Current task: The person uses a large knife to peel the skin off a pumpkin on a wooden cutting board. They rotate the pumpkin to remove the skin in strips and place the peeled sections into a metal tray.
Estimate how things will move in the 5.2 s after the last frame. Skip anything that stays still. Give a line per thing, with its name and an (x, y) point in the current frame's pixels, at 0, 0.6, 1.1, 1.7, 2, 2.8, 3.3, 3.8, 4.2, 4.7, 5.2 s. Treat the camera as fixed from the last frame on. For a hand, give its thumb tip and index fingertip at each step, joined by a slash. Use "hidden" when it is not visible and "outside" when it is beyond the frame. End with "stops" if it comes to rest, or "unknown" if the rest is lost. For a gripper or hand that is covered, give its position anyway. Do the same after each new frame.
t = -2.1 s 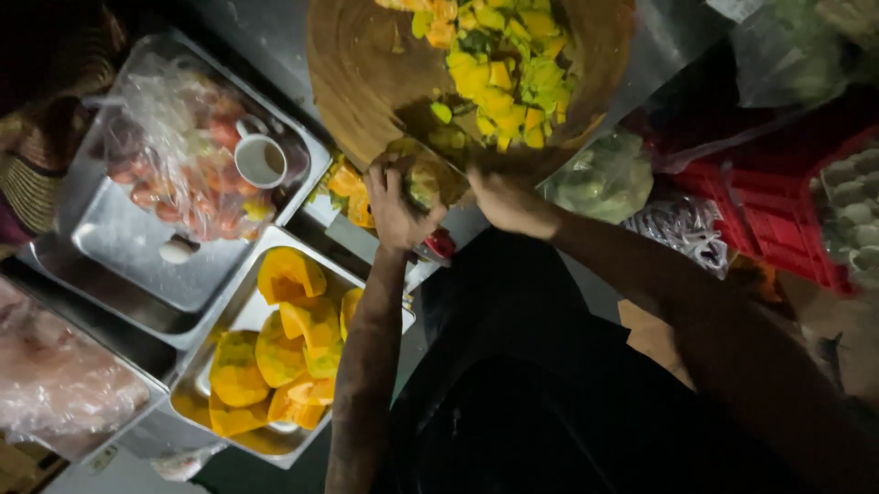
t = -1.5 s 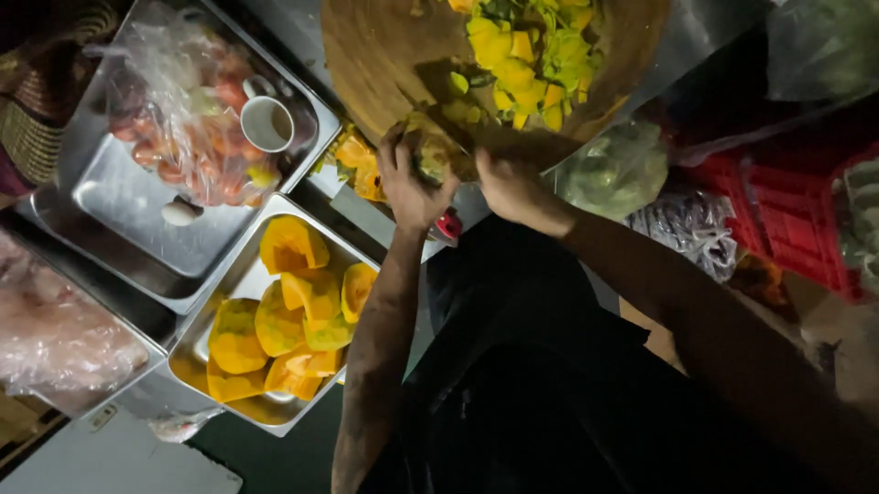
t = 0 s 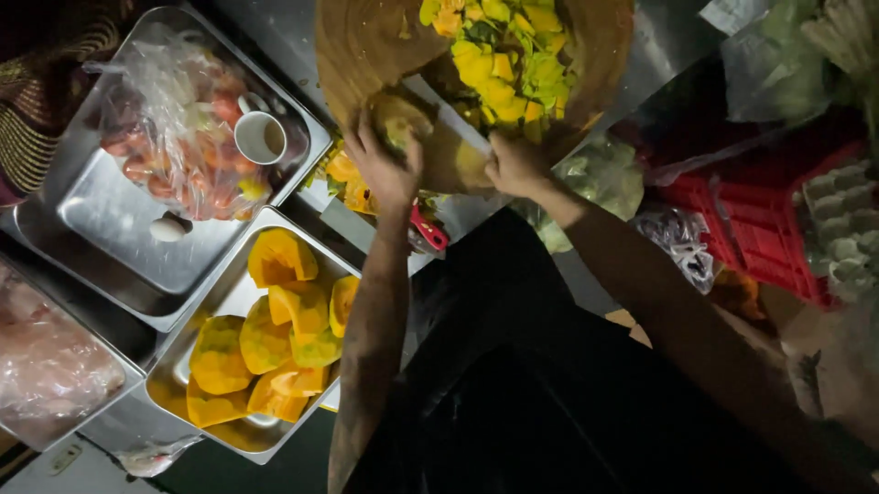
large cleaver knife: (448, 114) (457, 131) (408, 135) (416, 127) (425, 100) (447, 153) (431, 129) (447, 146) (409, 110) (428, 148) (443, 139)
partly peeled pumpkin piece: (398, 123) (424, 153) (414, 154) (415, 154) (417, 152) (411, 153) (408, 155) stops
left hand: (412, 130)/(367, 106) (450, 176)/(375, 130) (447, 173)/(381, 124) (441, 168)/(398, 135) (440, 166)/(396, 134) (430, 151)/(398, 133) (422, 155)/(397, 134) (416, 155)/(390, 139) (412, 156)/(384, 139) (408, 156)/(372, 138) (418, 170)/(363, 143)
right hand: (488, 156)/(492, 146) (506, 184)/(498, 160) (469, 159)/(473, 149) (447, 145)/(460, 174) (468, 158)/(472, 153) (491, 208)/(486, 180) (466, 175)/(464, 152) (490, 215)/(487, 187) (445, 162)/(447, 160) (471, 199)/(466, 177) (476, 188)/(471, 165)

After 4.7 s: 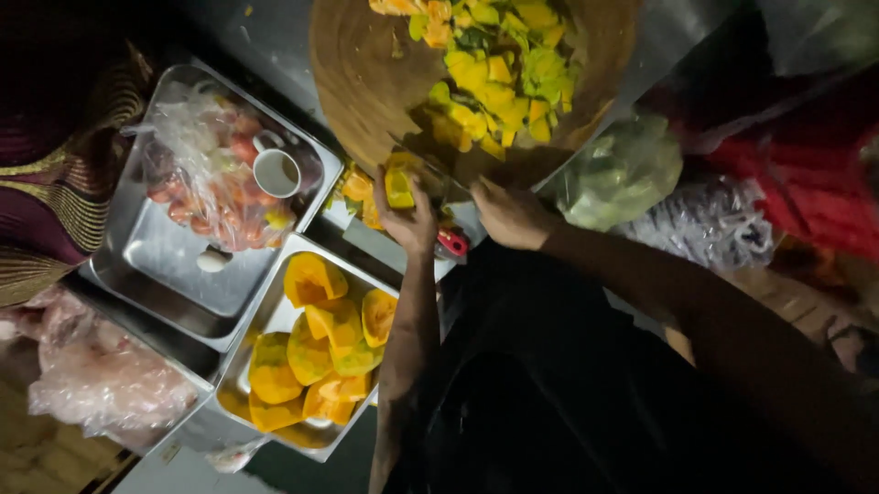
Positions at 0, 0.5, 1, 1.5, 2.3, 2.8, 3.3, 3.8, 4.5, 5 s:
large cleaver knife: (435, 163) (447, 155) (427, 131) (403, 129) (439, 135) (415, 125) (420, 141) (447, 101) (436, 160) (451, 140)
partly peeled pumpkin piece: (408, 181) (412, 183) (415, 188) (413, 192) (419, 185) (412, 187) (411, 190) (402, 159) (412, 179) (412, 175)
left hand: (413, 178)/(377, 165) (423, 191)/(366, 173) (431, 191)/(392, 180) (428, 190)/(381, 179) (434, 189)/(393, 160) (433, 189)/(391, 168) (432, 185)/(386, 172) (424, 172)/(369, 153) (442, 201)/(381, 147) (432, 193)/(377, 173)
right hand: (484, 208)/(476, 187) (486, 199)/(479, 176) (478, 188)/(470, 166) (435, 143)/(443, 170) (485, 182)/(475, 156) (469, 192)/(463, 175) (467, 195)/(463, 175) (494, 164)/(493, 148) (485, 201)/(487, 184) (497, 209)/(491, 182)

